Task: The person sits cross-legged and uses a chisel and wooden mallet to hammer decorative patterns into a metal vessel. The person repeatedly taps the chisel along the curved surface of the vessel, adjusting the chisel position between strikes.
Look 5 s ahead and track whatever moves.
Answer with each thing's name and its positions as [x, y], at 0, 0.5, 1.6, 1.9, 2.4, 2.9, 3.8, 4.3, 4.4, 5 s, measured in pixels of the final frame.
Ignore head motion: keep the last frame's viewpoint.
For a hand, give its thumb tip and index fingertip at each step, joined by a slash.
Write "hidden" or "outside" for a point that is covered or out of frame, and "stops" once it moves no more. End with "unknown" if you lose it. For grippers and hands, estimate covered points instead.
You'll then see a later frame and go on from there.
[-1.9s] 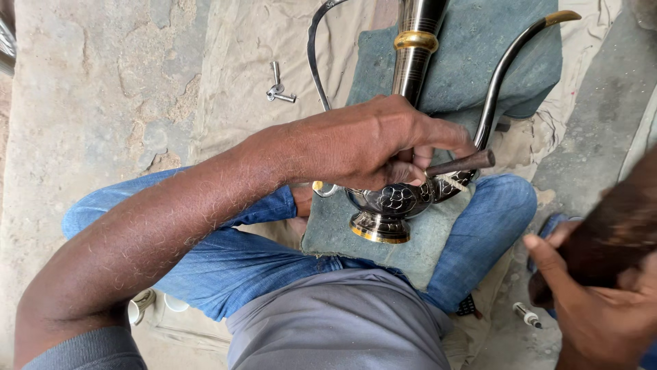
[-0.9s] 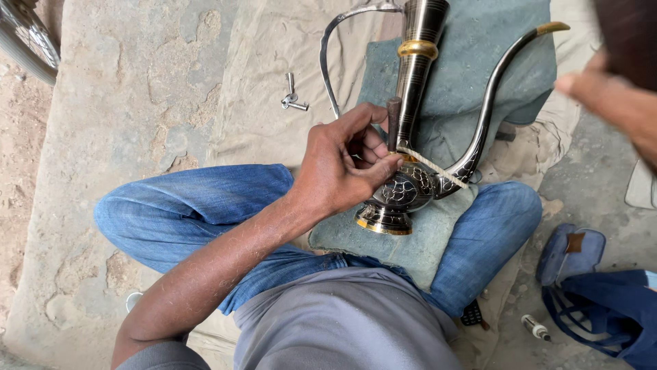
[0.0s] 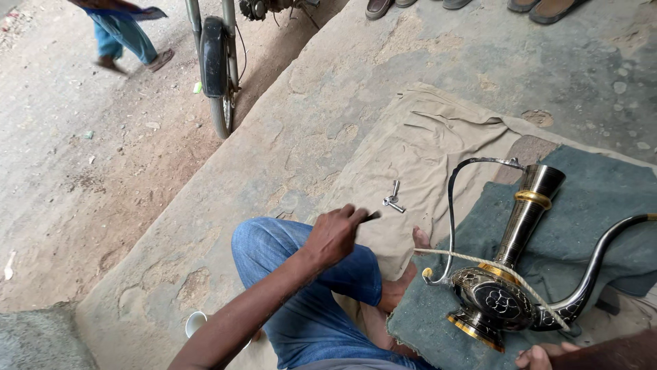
dark metal chisel: [366, 218] [503, 231] [540, 273] [551, 283] [574, 324] [561, 353] [523, 263] [511, 261] [515, 264] [547, 295]
wooden mallet stick: [606, 356] [592, 311] outside outside outside outside outside outside outside outside
left hand: [354, 230]/[367, 216] [488, 256]/[499, 227] [521, 299]/[544, 265] [529, 304]/[563, 269] [534, 320]/[584, 309] [539, 335]/[574, 351] [510, 292]/[521, 262] [508, 292]/[510, 259] [511, 295]/[514, 260] [520, 309]/[553, 281]
right hand: [531, 308]/[536, 328] [517, 314]/[528, 324] outside outside outside outside outside [654, 304]/outside outside outside

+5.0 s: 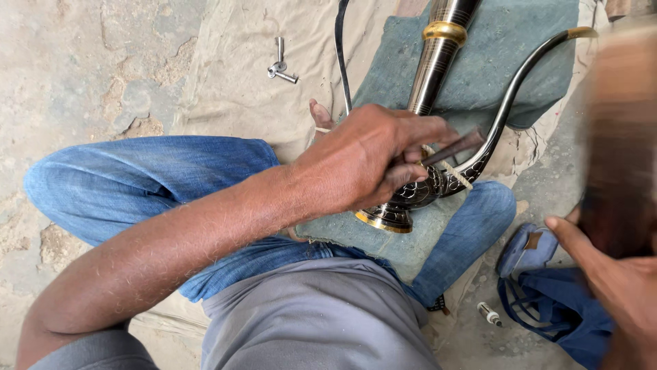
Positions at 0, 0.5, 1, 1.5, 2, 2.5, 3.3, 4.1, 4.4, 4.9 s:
dark metal chisel: [452, 150] [455, 215] [458, 141] [467, 153] [442, 133] [415, 123] [369, 145] [406, 137] [437, 160] [456, 201]
wooden mallet stick: [621, 149] [593, 289] [562, 271] [544, 200] [552, 141] [528, 91] [474, 56] [484, 85] [633, 123] [584, 287]
left hand: [422, 172]/[460, 133] [440, 193]/[474, 200] [420, 162]/[473, 121] [419, 165]/[478, 139] [412, 160]/[447, 119] [400, 165]/[415, 115] [387, 170]/[365, 140] [401, 177]/[400, 132] [414, 182]/[436, 142] [423, 197]/[471, 182]
right hand: [545, 232]/[576, 217] [514, 241]/[530, 252] [481, 242]/[520, 232] [521, 240]/[559, 200] [553, 213]/[583, 179] [554, 158]/[560, 110] [532, 123]/[512, 51] [541, 147]/[535, 76] [553, 203]/[583, 170] [519, 258]/[546, 261]

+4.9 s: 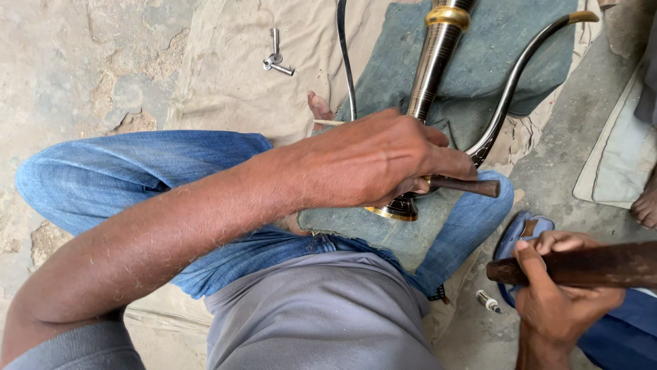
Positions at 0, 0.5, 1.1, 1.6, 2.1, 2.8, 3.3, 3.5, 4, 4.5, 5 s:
dark metal chisel: [463, 185] [456, 216] [469, 210] [470, 199] [420, 141] [435, 145] [464, 176] [468, 190] [475, 199] [474, 212] [467, 172]
wooden mallet stick: [585, 267] [515, 260] [550, 267] [530, 252] [608, 287] [628, 101] [618, 245] [599, 251] [570, 280] [586, 265] [624, 191]
left hand: [430, 183]/[478, 166] [444, 186]/[470, 199] [441, 199]/[494, 207] [449, 185]/[489, 185] [415, 176]/[417, 140] [418, 178]/[428, 129] [432, 190]/[475, 159] [433, 191]/[482, 176] [450, 205]/[505, 190] [461, 196]/[505, 207] [435, 185]/[477, 156]
right hand: [521, 242]/[548, 244] [489, 253]/[514, 263] [461, 277]/[491, 266] [477, 279]/[498, 272] [569, 267]/[616, 239] [587, 180]/[591, 169] [559, 233]/[585, 216] [530, 252]/[553, 247] [492, 262]/[522, 263] [506, 243]/[542, 241] [556, 228]/[578, 205]

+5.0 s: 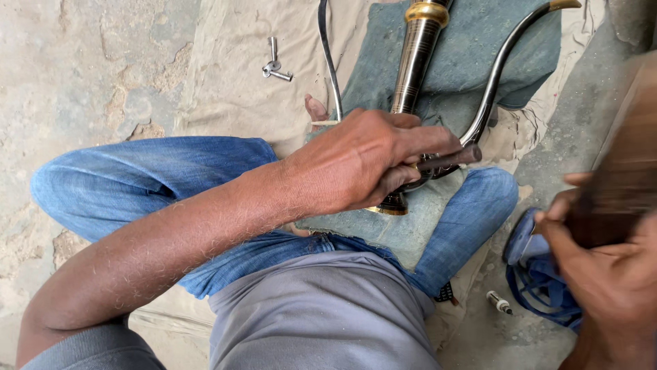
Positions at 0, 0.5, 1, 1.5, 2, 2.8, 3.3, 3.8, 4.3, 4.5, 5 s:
dark metal chisel: [449, 160] [399, 132] [420, 137] [454, 162] [457, 208] [467, 195] [457, 167] [425, 141] [384, 144] [387, 147] [435, 147]
wooden mallet stick: [621, 175] [617, 99] [631, 83] [617, 231] [516, 237] [543, 234] [547, 169] [609, 126] [522, 105] [567, 71] [652, 109]
left hand: [418, 175]/[456, 143] [404, 168]/[400, 124] [411, 172]/[416, 120] [425, 181]/[461, 141] [427, 193]/[485, 195] [447, 183]/[495, 178] [429, 180]/[469, 149] [414, 169]/[426, 126] [400, 172]/[382, 142] [405, 174]/[384, 149] [423, 179]/[429, 136]
right hand: [552, 217]/[574, 192] [602, 195]/[607, 178] [577, 147]/[579, 106] [554, 223]/[570, 228] [484, 245]/[505, 244] [487, 258]/[503, 261] [541, 241]/[580, 213] [571, 221]/[586, 225] [594, 172]/[609, 177] [583, 159]/[597, 156] [583, 178]/[591, 159]

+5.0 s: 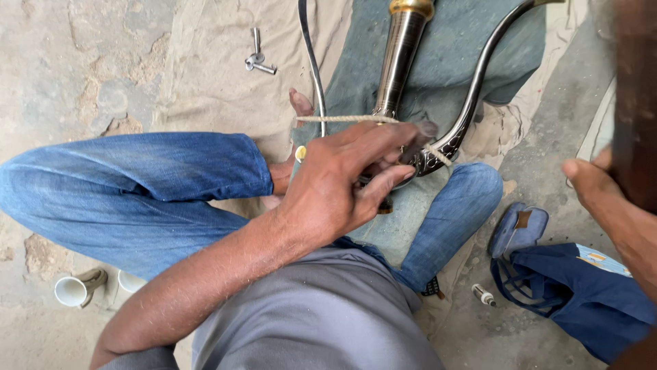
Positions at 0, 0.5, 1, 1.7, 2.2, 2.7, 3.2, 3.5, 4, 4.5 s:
dark metal chisel: [418, 142] [338, 86] [354, 112] [404, 109] [405, 115] [385, 119] [354, 128] [352, 131] [342, 156] [419, 98]
wooden mallet stick: [637, 103] [554, 239] [533, 194] [563, 154] [596, 70] [603, 55] [443, 79] [397, 86] [391, 123] [608, 160]
left hand: [406, 175]/[412, 130] [359, 133]/[350, 92] [354, 148]/[358, 115] [385, 144]/[410, 86] [383, 151]/[406, 97] [372, 156]/[380, 102] [363, 159]/[350, 113] [364, 162]/[348, 124] [360, 165]/[339, 143] [398, 136]/[421, 89]
right hand: [567, 173]/[575, 154] [462, 207]/[508, 201] [445, 192]/[477, 180] [527, 171]/[553, 121] [537, 158]/[550, 138] [537, 123]/[545, 134] [491, 129]/[474, 78] [542, 124]/[488, 55] [492, 161]/[488, 110] [539, 171]/[586, 136]

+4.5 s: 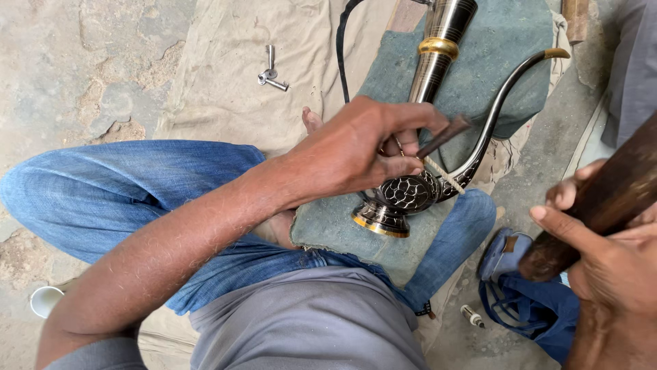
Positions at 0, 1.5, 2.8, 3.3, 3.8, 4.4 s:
dark metal chisel: [442, 138] [452, 165] [446, 166] [450, 200] [443, 225] [441, 183]
wooden mallet stick: [601, 203] [556, 190] [590, 233] [511, 230] [493, 254] [572, 262]
left hand: [421, 169]/[444, 129] [420, 180]/[459, 151] [416, 184]/[455, 147] [425, 201]/[476, 183] [431, 200]/[446, 206] [410, 197]/[449, 169]
right hand: [540, 208]/[582, 181] [519, 235]/[539, 207] [531, 237]/[562, 222] [498, 250]/[519, 250] [474, 246]/[492, 251] [515, 247]/[549, 240]

